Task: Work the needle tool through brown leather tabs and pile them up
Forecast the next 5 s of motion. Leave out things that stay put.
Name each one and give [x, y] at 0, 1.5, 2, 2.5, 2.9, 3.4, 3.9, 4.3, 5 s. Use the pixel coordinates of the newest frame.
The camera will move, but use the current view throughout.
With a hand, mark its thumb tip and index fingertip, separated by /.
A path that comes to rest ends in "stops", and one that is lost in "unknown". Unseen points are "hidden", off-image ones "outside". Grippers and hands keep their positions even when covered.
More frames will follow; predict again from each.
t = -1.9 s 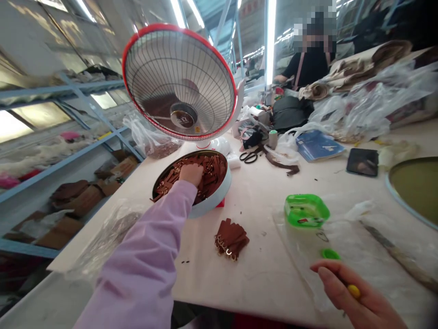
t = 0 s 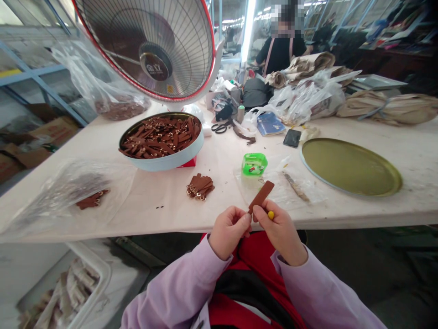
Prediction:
yellow-handled needle tool: [271, 216] [268, 215] [275, 220] [274, 210] [292, 185] [296, 185] [295, 196] [281, 213] [258, 199]
brown leather tab: [260, 197] [256, 200] [270, 207] [265, 202] [253, 185] [257, 182] [266, 191] [265, 200] [199, 183]
left hand: [253, 215]/[247, 221] [256, 223]/[248, 221] [254, 213]/[243, 219] [252, 212]/[250, 215] [248, 193]/[246, 199] [252, 189]/[249, 195] [256, 200]/[254, 206] [252, 211]/[248, 213] [200, 189]/[198, 194]
right hand: [253, 208]/[252, 214] [251, 211]/[250, 213] [257, 213]/[255, 218] [260, 203]/[257, 208] [297, 175]/[284, 181] [303, 175]/[290, 180] [310, 181]/[292, 189] [269, 202]/[267, 213] [242, 195]/[239, 196]

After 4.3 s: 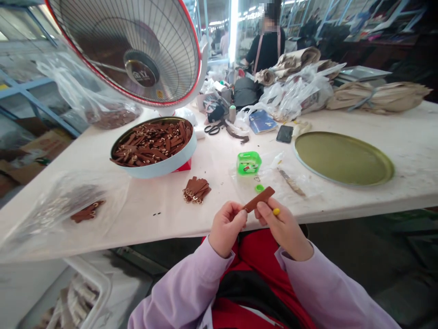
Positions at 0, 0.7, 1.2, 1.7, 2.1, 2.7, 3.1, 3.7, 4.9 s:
yellow-handled needle tool: [276, 212] [254, 199] [256, 203] [258, 207] [268, 206] [268, 211] [264, 214] [275, 209] [272, 211]
brown leather tab: [259, 199] [195, 186] hidden hidden hidden hidden hidden hidden hidden
brown leather tab: hidden hidden hidden hidden [260, 193] [259, 201] [257, 200] [263, 197] [265, 202]
left hand: [247, 212]/[243, 214] [197, 193]/[195, 197] [159, 138]/[157, 140] unknown
right hand: [263, 202]/[262, 213] [237, 196]/[235, 197] unknown

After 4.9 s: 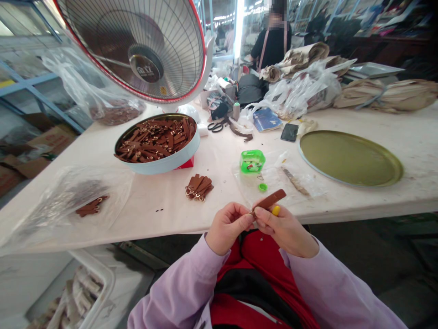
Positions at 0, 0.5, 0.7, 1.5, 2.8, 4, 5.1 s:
yellow-handled needle tool: [276, 210] [270, 215] [273, 209] [293, 185] [295, 195] [259, 199] [268, 204]
brown leather tab: [269, 201] [268, 202] [265, 199] [250, 190] [263, 191] [197, 183] hidden
left hand: [256, 216]/[248, 218] [252, 213]/[249, 214] [255, 212]/[250, 216] [246, 198]/[242, 202] [257, 204]/[252, 208] [197, 187]/[195, 193] unknown
right hand: [256, 209]/[256, 217] [250, 208]/[255, 219] [254, 207]/[259, 217] [302, 173]/[286, 179] [303, 177]/[287, 188] [242, 196]/[240, 198] [248, 198]/[242, 205]

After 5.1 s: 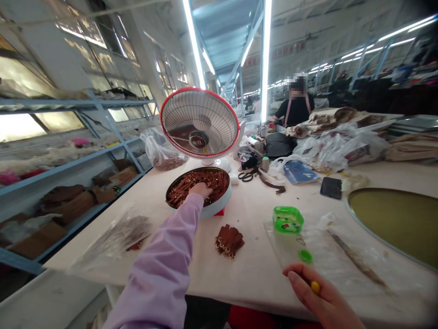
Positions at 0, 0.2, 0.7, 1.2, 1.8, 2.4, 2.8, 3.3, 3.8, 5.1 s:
yellow-handled needle tool: [315, 287] [310, 280] [318, 278] [319, 273] [322, 281] [324, 297] [347, 258] [341, 254] [352, 264] [293, 271]
brown leather tab: hidden [239, 199] [303, 253] [308, 255] [312, 259] [315, 275] [294, 251] [294, 242] [310, 252] [225, 233]
right hand: [288, 272]/[283, 278] [286, 268]/[279, 266] [292, 267]/[293, 275] [295, 266]/[298, 274] [296, 268]/[297, 275] [298, 278]/[300, 289] [346, 243]/[332, 250] [337, 240]/[328, 247] [360, 246]/[342, 256] [274, 259]/[272, 263]

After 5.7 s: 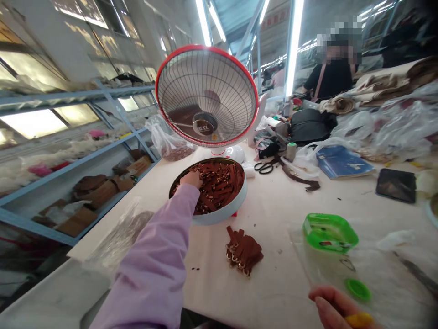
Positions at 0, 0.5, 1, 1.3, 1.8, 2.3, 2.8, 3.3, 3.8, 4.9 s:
brown leather tab: hidden [334, 316] outside outside outside outside outside outside outside [390, 318]
left hand: [202, 180]/[201, 178] outside outside outside outside outside outside outside outside outside

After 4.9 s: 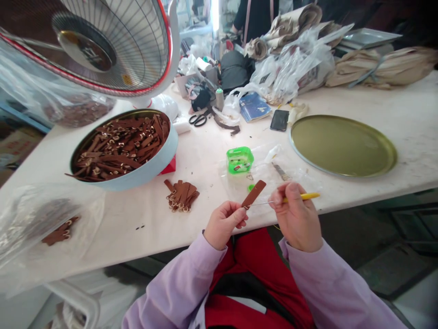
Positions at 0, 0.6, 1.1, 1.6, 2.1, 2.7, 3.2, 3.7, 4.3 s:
yellow-handled needle tool: [293, 198] [271, 238] [227, 229] [240, 209] [240, 208] [239, 246] [256, 238] [257, 229] [255, 229]
brown leather tab: [253, 195] [247, 225] [217, 217] hidden hidden hidden hidden hidden hidden
brown leather tab: hidden hidden hidden hidden hidden [207, 238] [244, 214] stops
left hand: [247, 209]/[244, 213] [233, 241]/[230, 240] [204, 230]/[202, 230] [151, 181]/[151, 182] [113, 136]/[116, 136] [199, 234]/[198, 218] [227, 242]/[223, 249] [231, 234]/[225, 240] [230, 234]/[226, 242]
right hand: [293, 184]/[281, 191] [253, 226]/[256, 241] [209, 233]/[213, 232] [222, 208]/[220, 210] [223, 206]/[220, 209] [210, 260]/[213, 257] [227, 231]/[231, 238] [236, 223]/[240, 236] [231, 226]/[236, 233]

